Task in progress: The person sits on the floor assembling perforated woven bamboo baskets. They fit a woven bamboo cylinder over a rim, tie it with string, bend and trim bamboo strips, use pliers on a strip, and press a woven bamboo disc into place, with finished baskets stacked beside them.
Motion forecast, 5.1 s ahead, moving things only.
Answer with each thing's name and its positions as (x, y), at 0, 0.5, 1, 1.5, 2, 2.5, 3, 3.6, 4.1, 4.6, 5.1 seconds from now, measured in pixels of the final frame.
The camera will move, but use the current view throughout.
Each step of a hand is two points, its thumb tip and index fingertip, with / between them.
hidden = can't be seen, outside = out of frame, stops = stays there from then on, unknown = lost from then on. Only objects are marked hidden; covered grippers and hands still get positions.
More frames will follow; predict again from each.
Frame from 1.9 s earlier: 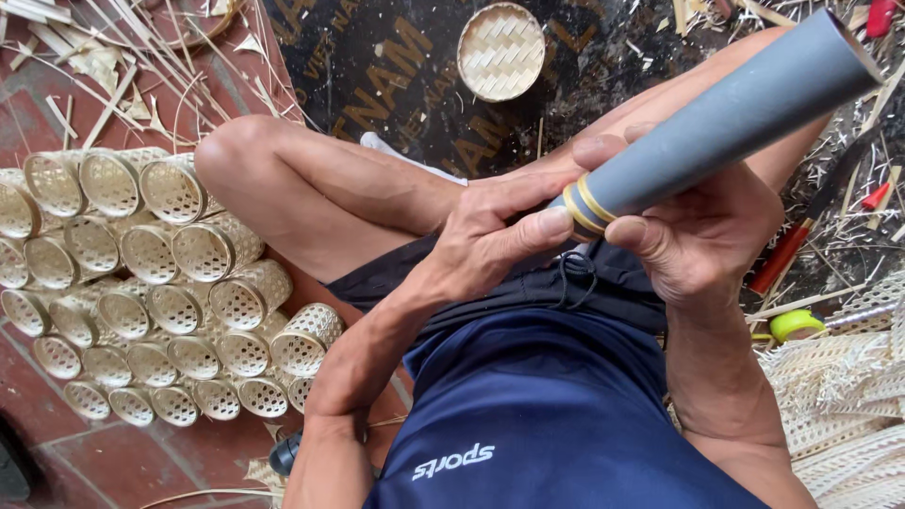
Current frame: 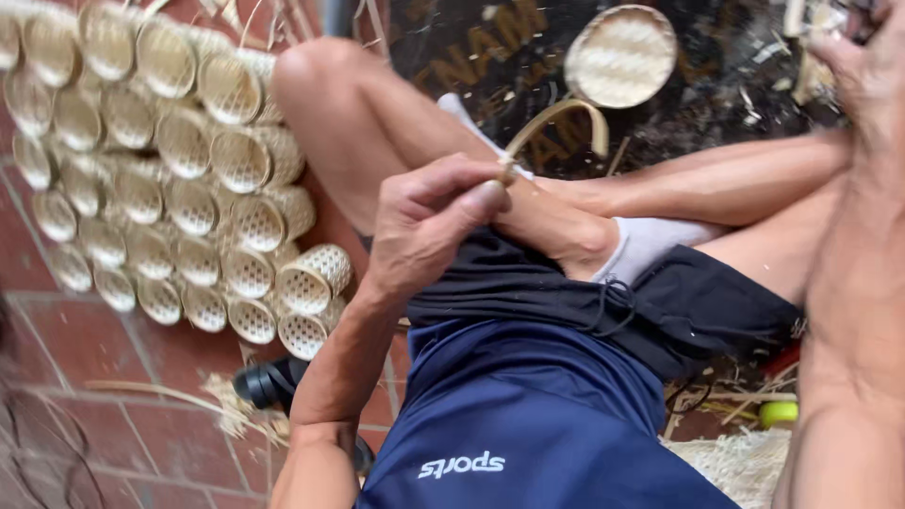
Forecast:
curved bamboo strip: (554, 109) (501, 117) (507, 153) (518, 158) (568, 173) (579, 182) (539, 182) (504, 170) (519, 177) (535, 188) (543, 132)
dark metal pliers: (860, 20) (801, 96) (597, 255) (582, 256) (585, 279) (579, 281) (589, 292) (615, 256) (600, 260) (584, 288) (779, 124)
left hand: (485, 190)/(500, 177) (495, 185)/(504, 171) (517, 226)/(521, 213) (524, 242)/(521, 227) (537, 273)/(531, 257) (536, 278)/(523, 261) (494, 225)/(507, 198) (497, 228)/(518, 206) (541, 257)/(542, 237) (536, 289)/(535, 273) (482, 181)/(496, 173)
right hand: (751, 38)/(778, 4) (737, 149)/(750, 135) (601, 288)/(600, 263) (574, 287)/(594, 270) (574, 304)/(577, 291) (572, 310)/(570, 309) (581, 302)/(601, 304) (607, 282)/(600, 248) (587, 271)/(604, 259) (572, 312)/(579, 308) (758, 164)/(767, 143)

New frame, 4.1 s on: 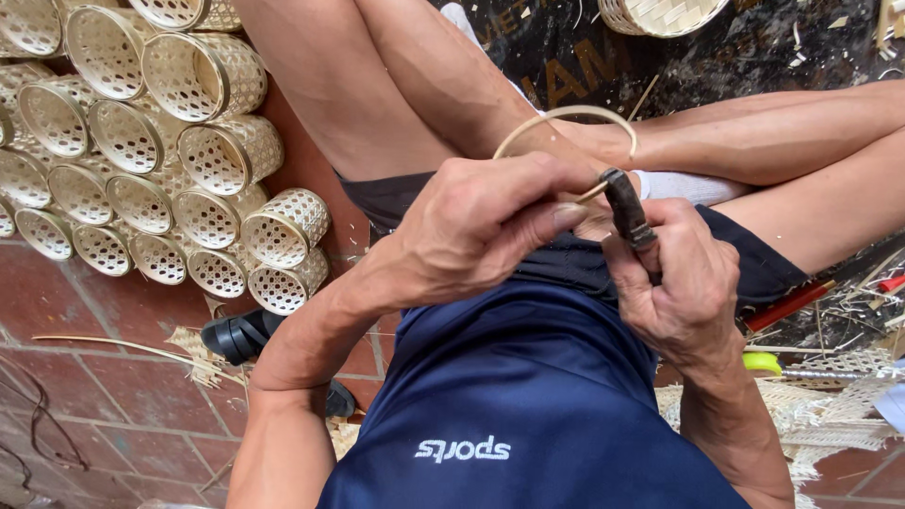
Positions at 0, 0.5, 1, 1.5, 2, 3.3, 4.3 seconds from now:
curved bamboo strip: (544, 117) (563, 133) (583, 60) (594, 145) (681, 52) outside hidden
dark metal pliers: (632, 222) (613, 255) (836, 62) (853, 70) (868, 76) (868, 76) hidden
left hand: (573, 220)/(577, 197) (563, 258)/(564, 239) (502, 122)/(519, 112) (540, 116)/(561, 102) (591, 163)/(629, 142) (613, 73)/(634, 53) (615, 68)/(623, 52)
right hand: (608, 232)/(631, 219) (589, 277)/(597, 273) (800, 109)/(815, 85) (757, 136)/(776, 106) (691, 187)/(688, 173) (654, 55)/(660, 53) (664, 94)/(668, 88)

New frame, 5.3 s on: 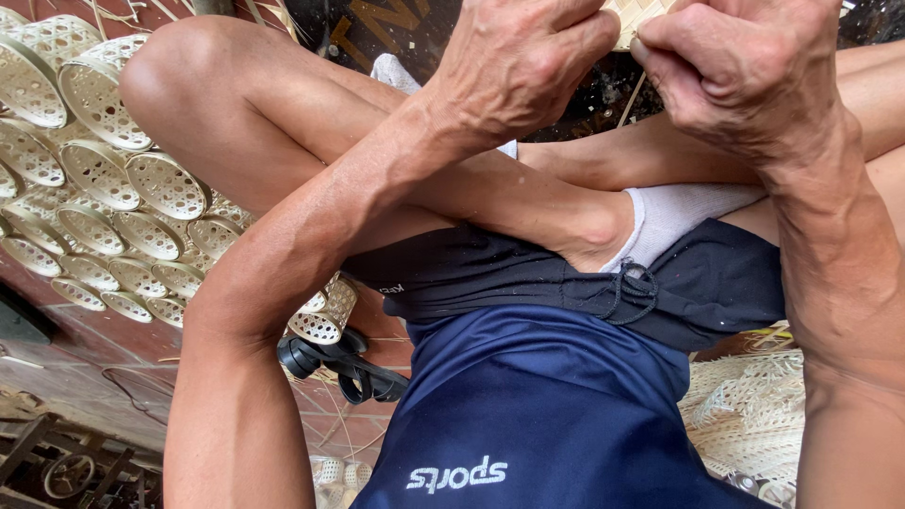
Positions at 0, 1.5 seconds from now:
left hand: (580, 51)/(584, 43) (603, 56)/(627, 36)

